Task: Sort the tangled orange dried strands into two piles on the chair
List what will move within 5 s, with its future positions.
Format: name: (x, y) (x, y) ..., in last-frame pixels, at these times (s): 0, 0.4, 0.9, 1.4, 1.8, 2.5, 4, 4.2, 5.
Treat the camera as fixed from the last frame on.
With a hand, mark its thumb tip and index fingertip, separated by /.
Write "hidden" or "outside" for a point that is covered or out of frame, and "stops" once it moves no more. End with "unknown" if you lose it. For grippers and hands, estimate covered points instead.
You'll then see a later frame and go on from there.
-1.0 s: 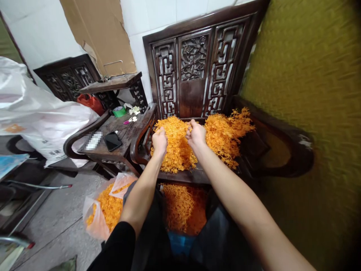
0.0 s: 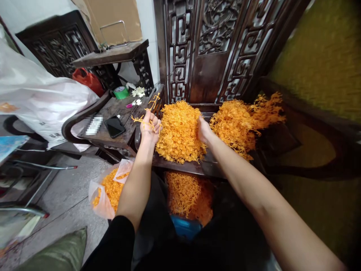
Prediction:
orange branched stem: (149, 115) (151, 115) (151, 117) (146, 104) (153, 98) (159, 99) (162, 95) (163, 94) (157, 91)
left hand: (144, 105)/(151, 121) (148, 106)/(154, 120) (151, 107)/(156, 119) (145, 92)/(150, 104) (153, 92)/(154, 101) (158, 85)/(160, 97) (159, 82)/(166, 97) (160, 81)/(168, 98) (157, 74)/(162, 97)

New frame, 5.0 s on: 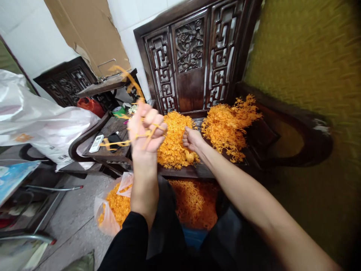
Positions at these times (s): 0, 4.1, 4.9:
left hand: (137, 102)/(141, 117) outside unknown

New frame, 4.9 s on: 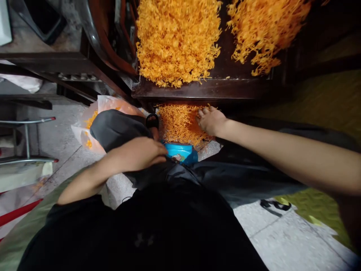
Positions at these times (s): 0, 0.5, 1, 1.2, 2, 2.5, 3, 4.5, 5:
right hand: (197, 121)/(197, 120) (194, 120)/(189, 118) (194, 127)/(190, 119) (234, 57)/(226, 54) outside outside outside unknown

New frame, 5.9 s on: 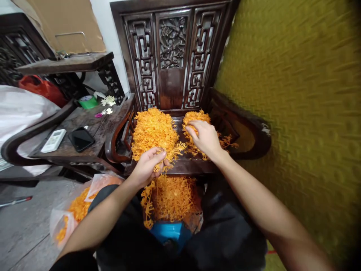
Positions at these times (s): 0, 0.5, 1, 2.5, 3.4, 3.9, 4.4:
tangled orange sprig: (155, 175) (155, 170) (154, 172) (164, 165) (148, 166) (156, 158) (147, 158)
left hand: (167, 151)/(164, 156) (166, 147)/(163, 153) (167, 151)/(162, 158) (154, 137)/(152, 143) (126, 127)/(125, 137) (153, 136)/(147, 143) (138, 130)/(134, 137)
right hand: (188, 130)/(186, 128) (198, 119)/(198, 123) (197, 116)/(197, 127) (177, 142)/(176, 144) (165, 163)/(174, 171) (157, 150)/(163, 160) (159, 155)/(151, 151)

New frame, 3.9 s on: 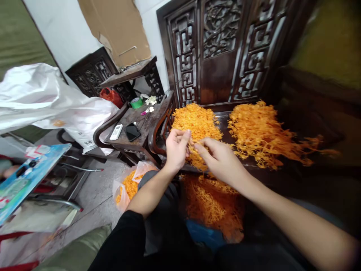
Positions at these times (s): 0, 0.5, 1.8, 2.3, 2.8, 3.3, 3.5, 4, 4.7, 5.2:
tangled orange sprig: (193, 152) (183, 151) (208, 158) (189, 149) (197, 149) (185, 145) (186, 144) (197, 142) (174, 141) (179, 134)
left hand: (190, 130)/(184, 137) (176, 124)/(172, 131) (188, 167)/(198, 166) (194, 138)/(188, 138) (199, 146)/(190, 144) (189, 134)/(188, 131) (184, 131)/(182, 130) (199, 136)/(194, 144) (176, 130)/(167, 146) (181, 123)/(179, 136)
right hand: (194, 144)/(201, 155) (197, 149)/(188, 144) (205, 140)/(208, 154) (188, 162)/(189, 161) (232, 124)/(217, 139) (218, 128)/(215, 139) (209, 138)/(208, 143) (195, 140)/(192, 138) (221, 118)/(223, 126) (205, 119)/(205, 125)

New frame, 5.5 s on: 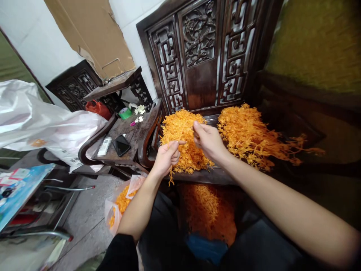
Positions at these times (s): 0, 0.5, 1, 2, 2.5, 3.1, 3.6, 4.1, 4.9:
tangled orange sprig: (174, 148) (170, 150) (150, 145) (152, 145) (167, 145) (166, 150) (175, 155) (182, 153) (186, 155)
left hand: (178, 141)/(184, 146) (173, 143)/(176, 149) (154, 142)/(155, 149) (153, 137)/(155, 146) (167, 140)/(170, 148) (173, 146)/(174, 155) (182, 151)/(181, 162) (189, 158)/(187, 166) (188, 156)/(190, 158)
right hand: (196, 117)/(195, 132) (179, 130)/(188, 138) (198, 123)/(209, 133) (203, 135)/(201, 136) (180, 135)/(186, 145) (207, 125)/(200, 119) (210, 115)/(210, 124) (207, 135)/(204, 139) (201, 140)/(206, 142)

